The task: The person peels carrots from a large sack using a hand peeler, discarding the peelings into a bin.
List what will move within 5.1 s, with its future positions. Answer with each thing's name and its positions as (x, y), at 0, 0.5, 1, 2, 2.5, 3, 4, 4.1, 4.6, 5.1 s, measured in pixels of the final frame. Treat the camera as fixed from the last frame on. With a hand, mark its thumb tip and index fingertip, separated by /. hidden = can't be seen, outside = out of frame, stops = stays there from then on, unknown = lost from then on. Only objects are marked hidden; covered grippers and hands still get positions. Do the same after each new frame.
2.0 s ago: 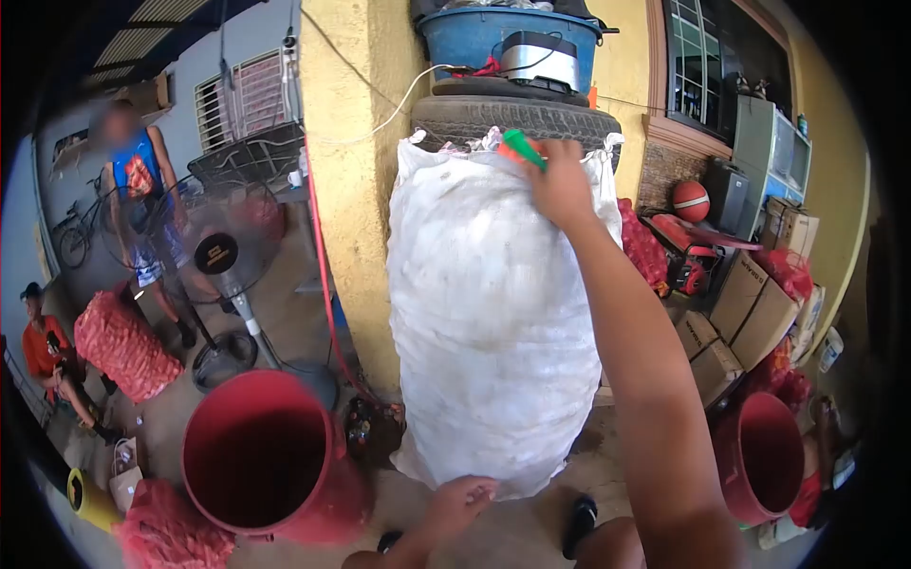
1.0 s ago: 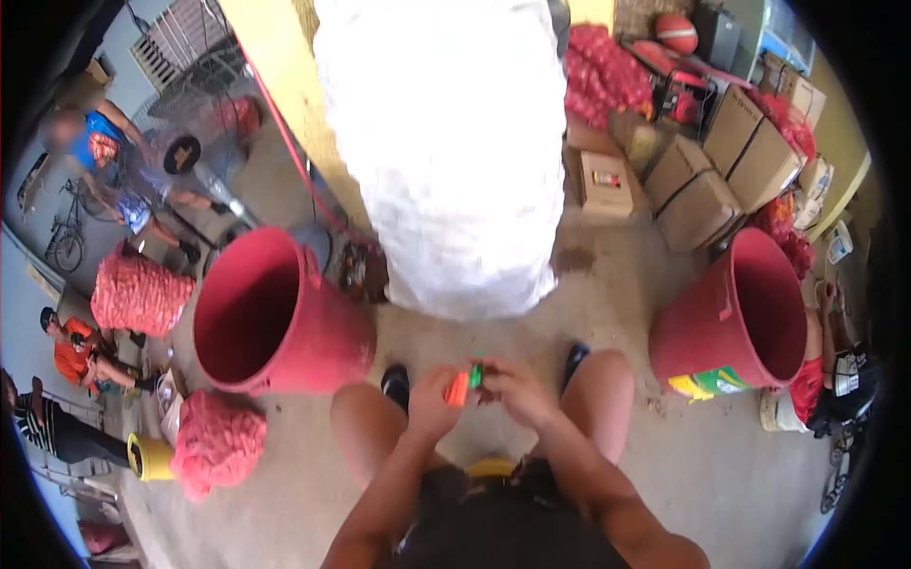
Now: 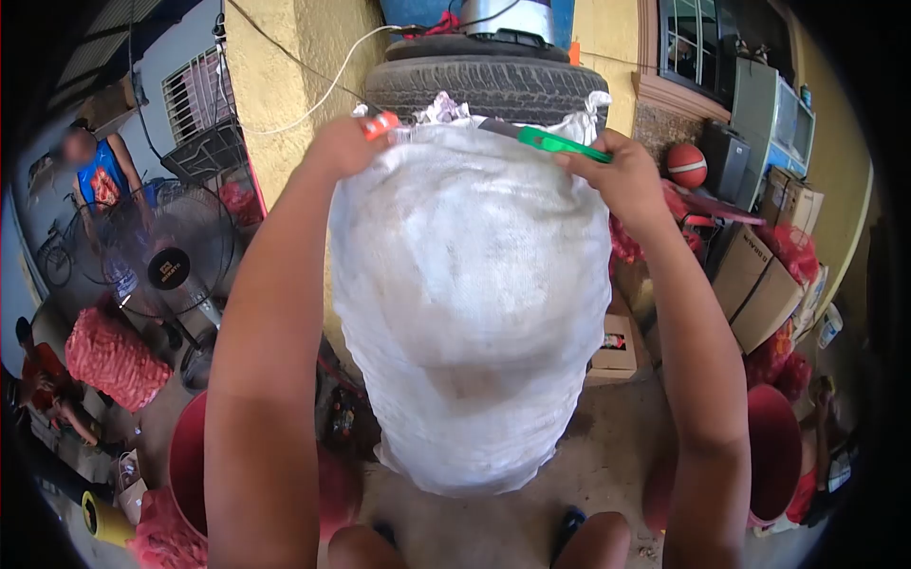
green-handled knife: (544, 139) (393, 159) (549, 157) (619, 185) (610, 168) (666, 313) (437, 427) (421, 450) (421, 451) (375, 417)
orange hand peeler: (380, 127) (354, 114) (333, 98) (450, 36) (548, 171) (587, 302) (327, 384) (193, 315) (159, 330) (128, 300)
large white sack of carrots: (470, 292) (467, 293) (468, 289) (465, 285) (480, 305) (485, 342) (477, 356) (478, 360) (470, 357) (470, 350)
left hand: (390, 135)/(373, 131) (362, 125)/(360, 119) (342, 120)/(333, 112) (429, 42)/(433, 34) (542, 185)/(521, 154) (560, 304)/(577, 285) (344, 378)/(338, 356) (229, 325)/(232, 286) (183, 327)/(185, 322) (149, 280)/(149, 272)
right hand: (565, 161)/(589, 173) (423, 159)/(422, 144) (582, 168)/(579, 150) (636, 202)/(629, 188) (623, 191)/(625, 185) (671, 351)/(675, 336) (441, 409)/(456, 407) (421, 459)/(438, 454) (413, 468)/(429, 458) (377, 440)/(390, 426)

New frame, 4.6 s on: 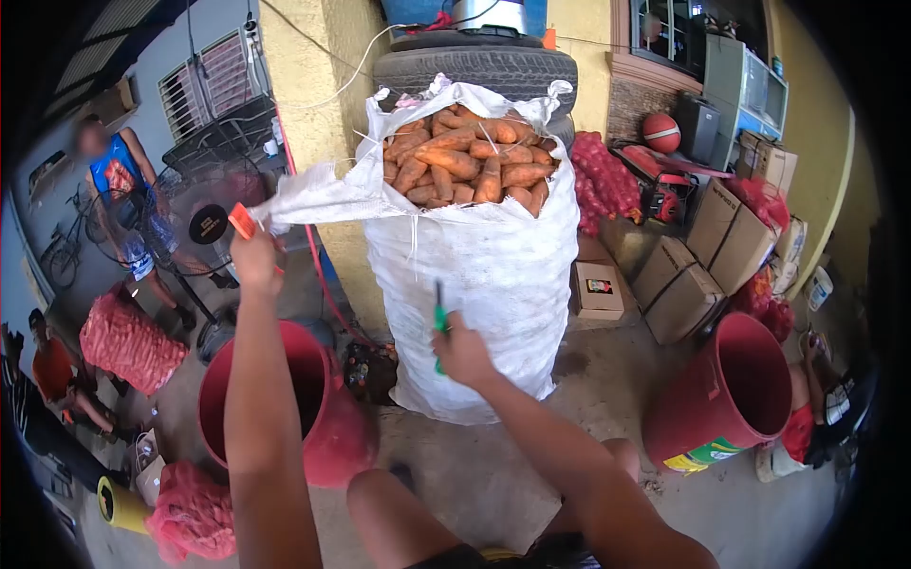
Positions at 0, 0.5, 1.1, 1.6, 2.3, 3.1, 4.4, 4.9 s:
green-handled knife: (440, 319) (404, 296) (529, 409) (572, 404) (576, 379) (503, 445) (482, 447) (479, 449)
orange hand peeler: (243, 222) (207, 212) (412, 416) (530, 435) (552, 393) (494, 465) (483, 469) (481, 465)
large white sack of carrots: (473, 263) (469, 259) (492, 327) stops
slim carrot: hidden hidden hidden hidden (537, 159) (472, 450) (460, 448) (457, 456)
left hand: (266, 217)/(266, 216) (228, 196)/(228, 191) (408, 393)/(421, 397) (526, 407)/(519, 392) (537, 184)/(540, 169) (472, 444)/(472, 445) (469, 452)/(446, 450) (474, 454)/(450, 454)
right hand: (435, 333)/(446, 327) (406, 314)/(414, 303) (532, 429)/(534, 436) (544, 430)/(541, 402) (571, 387)/(567, 378) (505, 450)/(502, 442) (492, 461)/(496, 454) (490, 459)/(496, 454)

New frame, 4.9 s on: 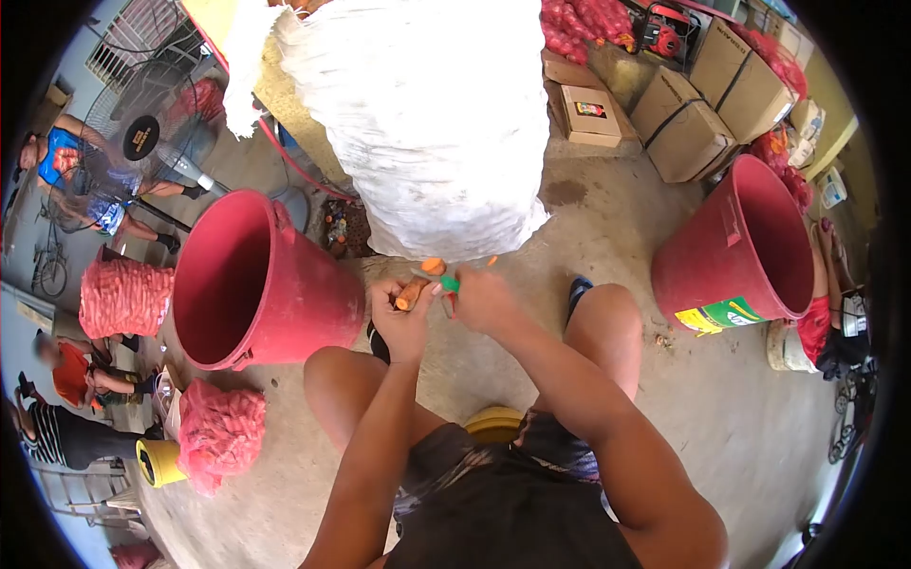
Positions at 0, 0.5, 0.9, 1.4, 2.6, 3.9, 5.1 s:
green-handled knife: (446, 283) (477, 268) (460, 273) (456, 271) (471, 255) (492, 239) (486, 250)
orange hand peeler: (451, 303) (481, 305) (452, 303) (445, 301) (455, 289) (465, 265) (464, 277)
slim carrot: (411, 292) (415, 282) (423, 268) (425, 266) (434, 297) (435, 307) (436, 310)
left hand: (433, 287)/(403, 290) (419, 276)/(401, 290) (401, 276)/(407, 276) (396, 277)/(405, 270) (429, 276)/(441, 261) (429, 283)/(445, 278) (428, 279)/(447, 282)
right hand: (460, 295)/(469, 288) (481, 287)/(490, 274) (466, 290)/(464, 281) (461, 284)/(460, 279) (455, 298)/(455, 272) (469, 275)/(480, 248) (471, 281)/(484, 252)

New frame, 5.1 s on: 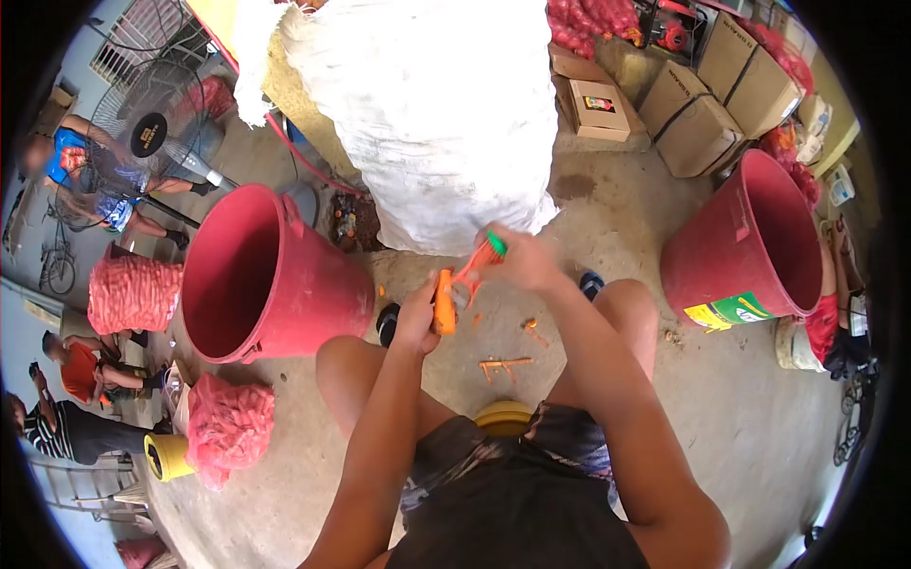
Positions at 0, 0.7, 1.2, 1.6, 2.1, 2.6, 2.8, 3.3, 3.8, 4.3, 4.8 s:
green-handled knife: (494, 242) (505, 222) (482, 243) (477, 263) (496, 244) (467, 287) (503, 274) (492, 290) (509, 268) (514, 249) (515, 233)
orange hand peeler: (473, 269) (479, 251) (467, 274) (466, 289) (490, 275) (476, 301) (518, 318) (509, 328) (513, 299) (522, 280) (511, 266)
slim carrot: (444, 302) (443, 306) (446, 299) (449, 303) (437, 297) (453, 280) (450, 283) (422, 273) hidden hidden hidden
thick carrot: hidden hidden hidden hidden hidden hidden hidden hidden outside outside (273, 11)
left hand: (436, 271)/(455, 274) (437, 274)/(455, 282) (438, 270)/(457, 275) (440, 271)/(462, 276) (399, 261)/(436, 269) (463, 295)/(461, 300) (462, 292)/(458, 298) (432, 283)/(428, 281) (309, 67)/(312, 53) outside (242, 8)/(259, 9)
right hand: (479, 272)/(492, 244) (487, 255)/(499, 230) (472, 275)/(475, 247) (468, 292)/(470, 259) (503, 265)/(503, 244) (493, 299)/(490, 285) (517, 288)/(518, 283) (513, 304)/(507, 301) (522, 277)/(511, 268) (533, 258)/(518, 250) (523, 243)/(512, 231)

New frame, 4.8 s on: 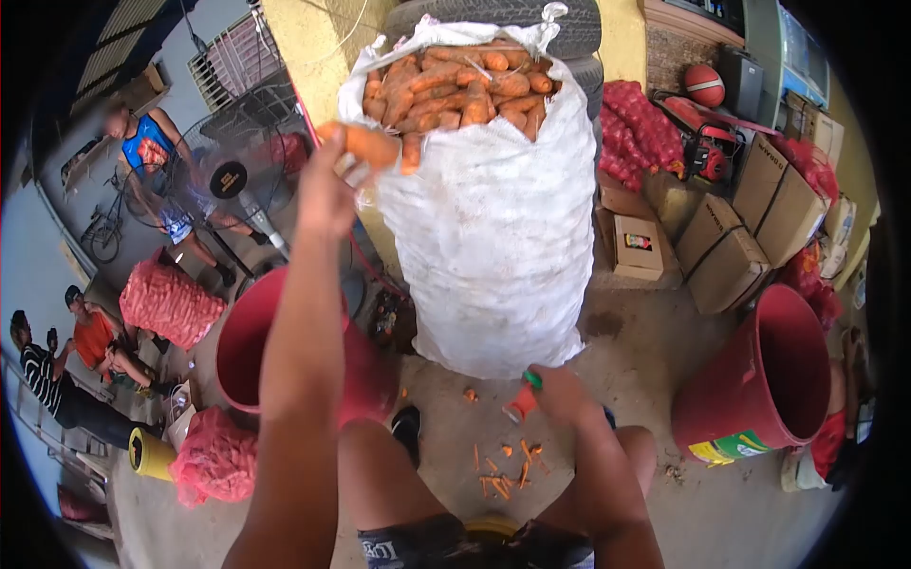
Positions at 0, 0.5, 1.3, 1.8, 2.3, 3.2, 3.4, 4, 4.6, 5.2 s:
green-handled knife: (530, 377) (501, 392) (506, 400) (507, 381) (520, 368) (523, 369) (485, 404) (524, 367) (483, 408) (523, 375)
orange hand peeler: (521, 404) (488, 420) (496, 427) (487, 401) (496, 389) (498, 387) (464, 424) (497, 387) (464, 430) (494, 390)
thick carrot: (362, 144) (433, 369) (443, 394) (465, 417) (460, 420) stops
left hand: (337, 133)/(350, 133) (447, 379)/(433, 372) (444, 377)/(449, 370) (461, 393)/(473, 392) (461, 398)/(476, 402) (459, 397)/(476, 403) (454, 393)/(471, 397) (461, 401)/(475, 411) (453, 391)/(470, 399) (460, 397)/(478, 408)
right hand: (535, 386)/(528, 374) (502, 401)/(501, 394) (506, 416)/(504, 405) (487, 408)/(499, 384) (496, 397)/(511, 374) (500, 392)/(510, 373) (475, 416)/(477, 393) (503, 388)/(510, 369) (478, 423)/(477, 399) (500, 397)/(507, 374)

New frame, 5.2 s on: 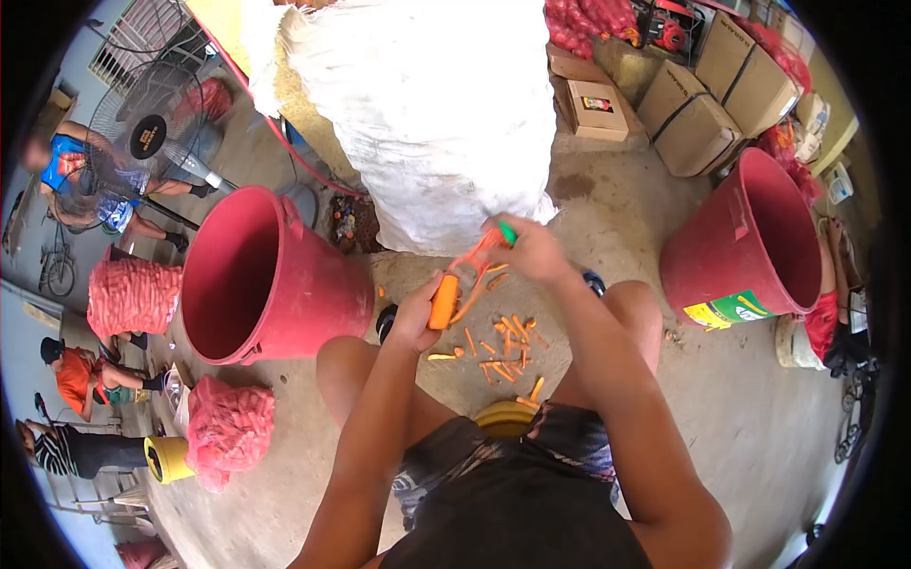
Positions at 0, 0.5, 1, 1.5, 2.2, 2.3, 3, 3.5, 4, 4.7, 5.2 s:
green-handled knife: (505, 232) (468, 283) (505, 228) (452, 288) (510, 246) (509, 242) (513, 224) (515, 208) (483, 253) (499, 221) (507, 212)
orange hand peeler: (477, 255) (451, 314) (479, 256) (458, 301) (521, 285) (519, 280) (520, 258) (498, 244) (480, 287) (475, 248) (482, 237)
thick carrot: (443, 302) (441, 306) (448, 307) (430, 275) (211, 261) (214, 274) hidden hidden hidden hidden hidden
tapered carrot: hidden hidden hidden hidden hidden hidden outside (388, 84) (448, 266) (446, 296) (446, 292)
left hand: (440, 270)/(462, 280) (434, 264)/(454, 273) (447, 274)/(468, 282) (417, 262)/(429, 260) (221, 250)/(237, 212) (245, 163)/(256, 142) outside (375, 67)/(388, 64) (455, 269)/(446, 256) (444, 265)/(454, 260) (440, 266)/(453, 260)
right hand: (485, 262)/(487, 234) (463, 298)/(458, 271) (488, 254)/(493, 230) (470, 294)/(464, 272) (534, 259)/(530, 252) (533, 255)/(526, 248) (538, 238)/(530, 232) (517, 221)/(512, 216) (490, 266)/(487, 257) (484, 248)/(496, 223) (484, 243)/(497, 215)

